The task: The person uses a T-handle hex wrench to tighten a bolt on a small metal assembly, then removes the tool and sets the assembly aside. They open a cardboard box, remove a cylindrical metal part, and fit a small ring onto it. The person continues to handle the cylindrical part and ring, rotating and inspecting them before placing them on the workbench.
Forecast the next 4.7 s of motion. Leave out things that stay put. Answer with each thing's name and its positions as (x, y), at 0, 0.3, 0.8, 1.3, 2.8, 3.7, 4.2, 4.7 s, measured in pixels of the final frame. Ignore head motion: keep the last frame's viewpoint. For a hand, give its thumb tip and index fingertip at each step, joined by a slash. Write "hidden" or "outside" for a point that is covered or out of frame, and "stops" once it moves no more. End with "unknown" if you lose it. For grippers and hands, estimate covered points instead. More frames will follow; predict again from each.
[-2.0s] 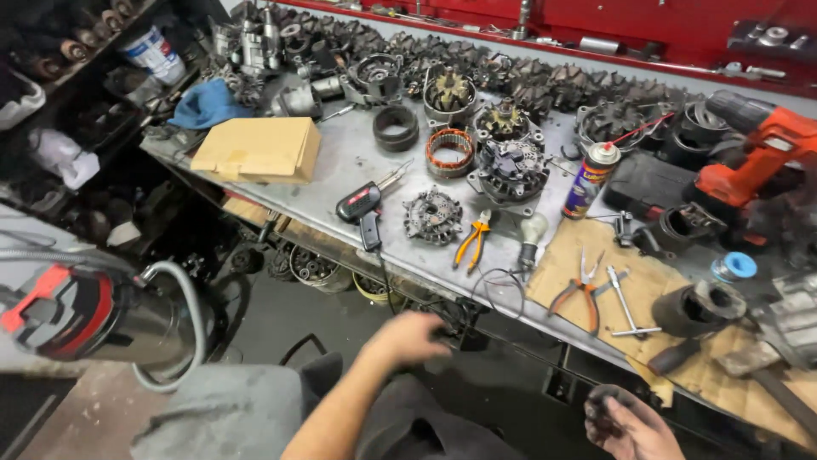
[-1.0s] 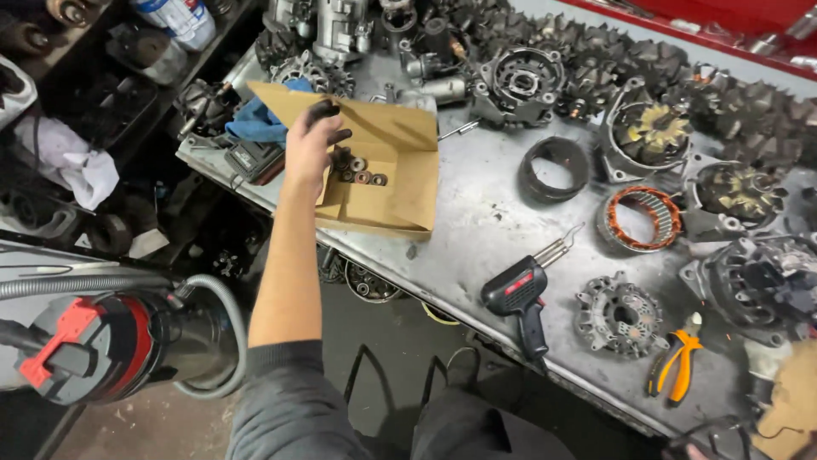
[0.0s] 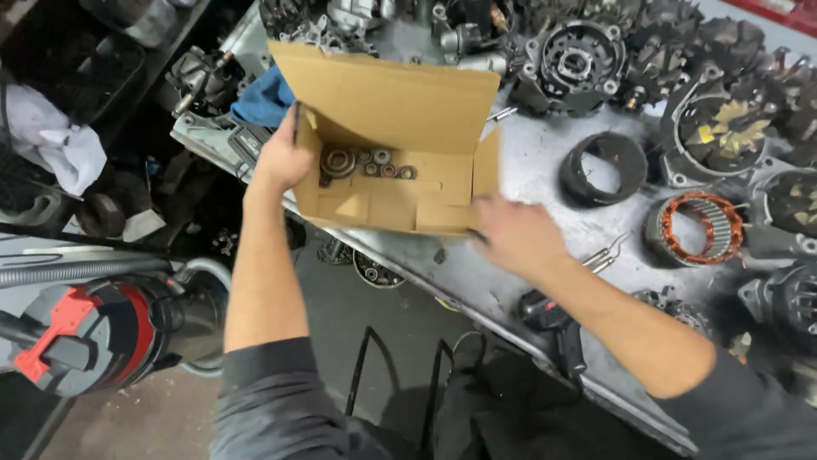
cardboard box: (393, 153) (406, 183) (401, 159) (391, 176) (553, 383) stops
small round metal bearing: hidden hidden hidden hidden (558, 418) outside outside outside
left hand: (312, 157)/(297, 106) (311, 171)/(296, 132) (349, 188)/(346, 186) (362, 182)/(357, 183) (539, 411)/(558, 397) outside outside outside
right hand: (476, 241)/(481, 205) (504, 237)/(513, 211) (466, 177)/(491, 117) (491, 198)/(510, 173) outside/(609, 439) outside outside outside

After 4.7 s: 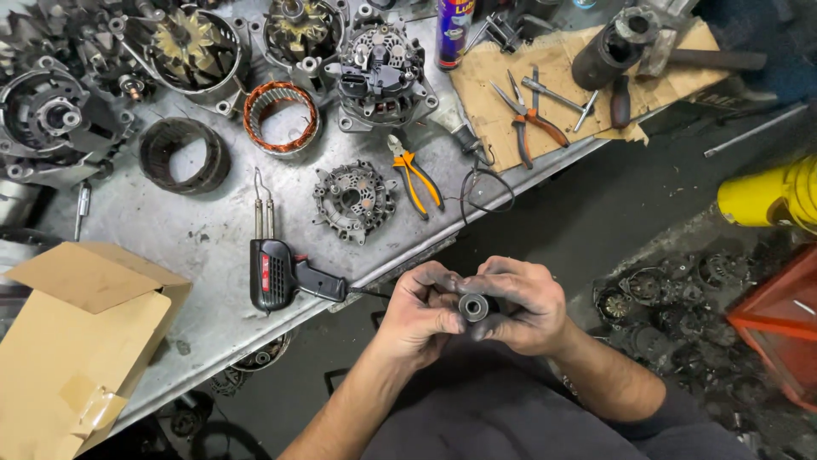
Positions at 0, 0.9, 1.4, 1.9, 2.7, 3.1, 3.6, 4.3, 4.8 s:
dark cylindrical metal part: (490, 307) (556, 238) (555, 152) (555, 149) (556, 144) (566, 144) (579, 145) (571, 251) (592, 124)
small round metal bearing: (474, 307) (498, 283) (502, 257) (502, 258) (499, 261) (490, 261) (492, 262) (559, 250) (509, 249)
small dark metal ring: hidden hidden hidden hidden (595, 116) (588, 116) (567, 113) stops
left hand: (466, 325)/(449, 289) (497, 287)/(494, 266) (497, 253)/(493, 245) (503, 261)/(495, 246) (505, 264)/(498, 253) (496, 264)/(490, 254) (493, 261)/(490, 251) (549, 260)/(530, 245) (503, 250)/(505, 238)
right hand: (473, 339)/(460, 287) (536, 244)/(534, 218) (543, 156)/(542, 150) (561, 141)/(574, 122) (557, 142)/(561, 124) (583, 123)/(583, 114) (575, 150)/(576, 138) (569, 258)/(570, 230) (571, 134)/(578, 119)

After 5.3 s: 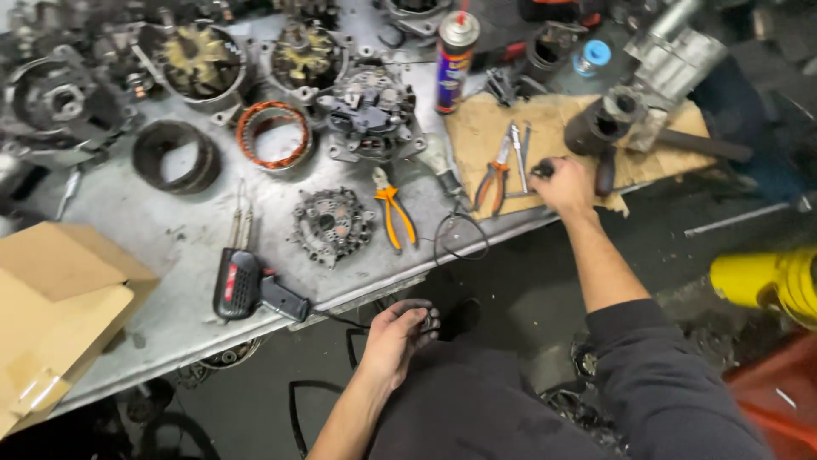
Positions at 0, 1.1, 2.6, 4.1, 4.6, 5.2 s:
dark cylindrical metal part: (544, 169) (465, 329) (484, 337) (504, 381) (484, 377) (485, 373)
small round metal bearing: (426, 319) (447, 331) (454, 330) (412, 368) (410, 362) (401, 360)
small dark metal ring: hidden (450, 328) (454, 328) (447, 382) (449, 371) (442, 364)
left hand: (419, 314)/(427, 304) (430, 322)/(460, 307) (441, 337)/(459, 315) (434, 396)/(456, 358) (449, 389)/(457, 352) (457, 375)/(443, 355)
right hand: (532, 178)/(542, 171) (447, 338)/(460, 299) (469, 358)/(448, 341) (464, 397)/(459, 393) (457, 383)/(444, 365) (463, 367)/(456, 354)

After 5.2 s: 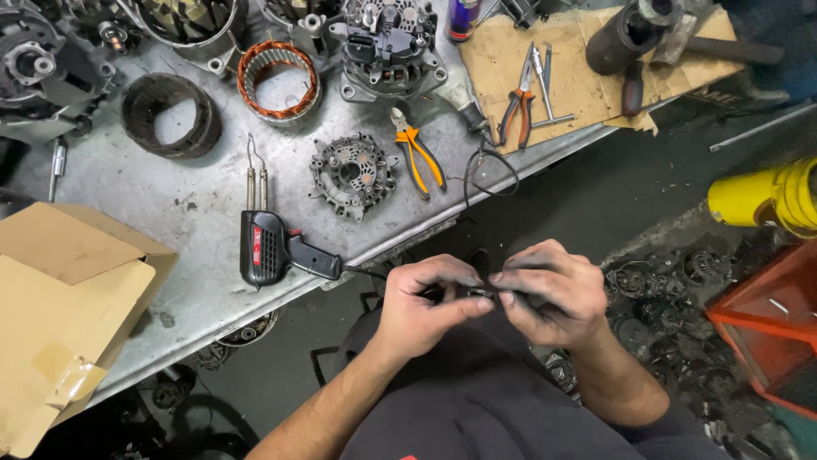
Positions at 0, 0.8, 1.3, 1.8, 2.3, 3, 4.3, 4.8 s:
dark cylindrical metal part: (526, 299) (505, 288) (501, 265) (515, 244) (556, 154) (540, 232) (504, 273) (503, 285)
small dark metal ring: (479, 293) (487, 287) (469, 270) (465, 289) (486, 263) (516, 227) (499, 271) (501, 282)
left hand: (492, 304)/(476, 286) (485, 298)/(475, 285) (474, 278)/(458, 264) (477, 291)/(459, 278) (486, 207)/(471, 202) (517, 232)/(510, 223) (477, 271)/(487, 280) (488, 295)/(491, 287)
right hand: (502, 294)/(494, 282) (499, 270)/(495, 276) (506, 246)/(495, 252) (528, 236)/(516, 235) (550, 141)/(553, 144) (510, 236)/(535, 217) (515, 276)/(515, 266) (514, 290)/(515, 276)

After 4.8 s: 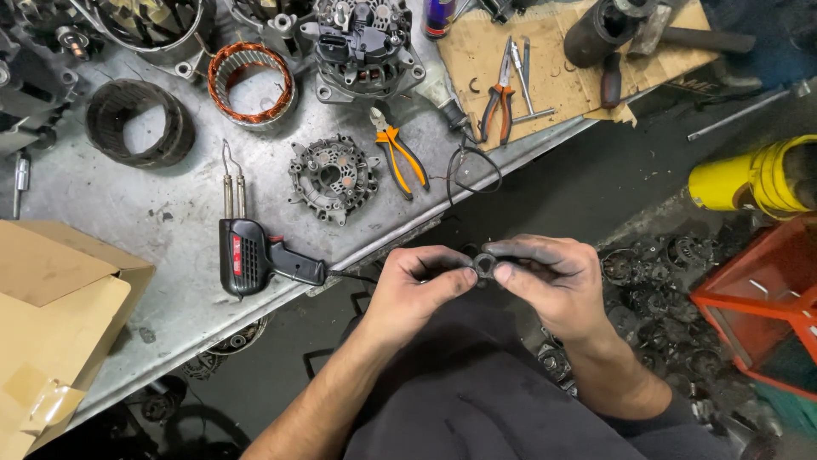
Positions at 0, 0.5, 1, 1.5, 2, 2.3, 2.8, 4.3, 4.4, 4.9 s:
dark cylindrical metal part: (486, 267) (486, 276) (487, 282) (513, 198) (554, 128) (422, 255) (444, 253) (689, 241) (687, 239) (681, 210)
small round metal bearing: hidden hidden hidden hidden (408, 263) (409, 256) hidden (681, 238) (681, 235) (702, 195)
left hand: (472, 278)/(475, 270) (471, 282)/(471, 280) (469, 288)/(472, 283) (422, 263)/(426, 241) (406, 277)/(427, 226) (392, 242)/(418, 206) (411, 240)/(428, 213) (611, 93)/(597, 88) (596, 64)/(581, 64) (573, 46)/(564, 48)
right hand: (496, 272)/(497, 257) (506, 273)/(496, 261) (502, 275)/(493, 264) (505, 187)/(507, 183) (533, 136)/(538, 116) (429, 264)/(418, 241) (427, 260)/(427, 244) (694, 246)/(688, 227) (693, 247)/(691, 229) (692, 218)/(690, 204)

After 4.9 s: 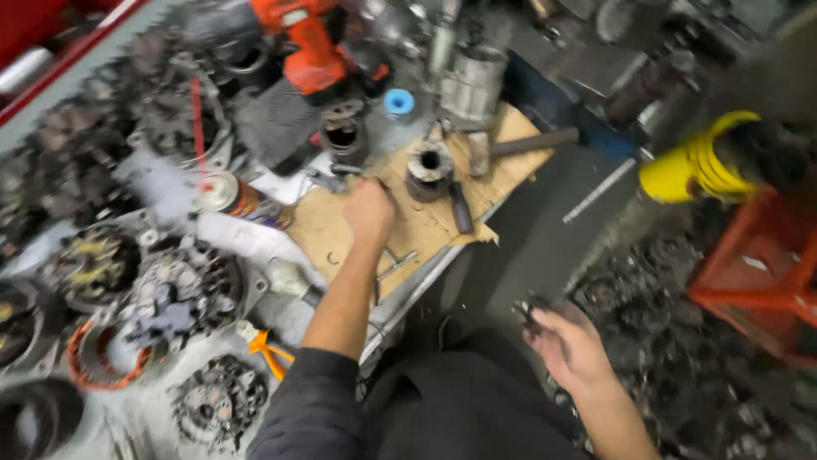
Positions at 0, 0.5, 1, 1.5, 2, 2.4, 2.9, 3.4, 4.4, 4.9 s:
dark cylindrical metal part: (532, 314) (510, 284) (513, 300) (515, 303) (509, 305) (493, 310) (524, 291) (734, 130) (687, 96) (720, 85)
small round metal bearing: (529, 310) (506, 280) (510, 296) (513, 300) (507, 302) (489, 306) (507, 285) (726, 119) (748, 119) (760, 119)
left hand: (376, 196)/(373, 196) (442, 254)/(432, 243) (510, 306)/(499, 289) (500, 305)/(500, 296) (502, 311)/(494, 295) (482, 312)/(467, 294) (331, 260)/(310, 243) (459, 248)/(452, 240) (652, 120)/(694, 80) (715, 124)/(739, 94)
right hand: (545, 319)/(539, 302) (520, 285)/(523, 277) (507, 315)/(519, 290) (512, 316)/(519, 294) (504, 319)/(512, 296) (484, 325)/(492, 299) (504, 299)/(509, 277) (711, 137)/(732, 122) (718, 128)/(697, 109) (750, 139)/(765, 102)

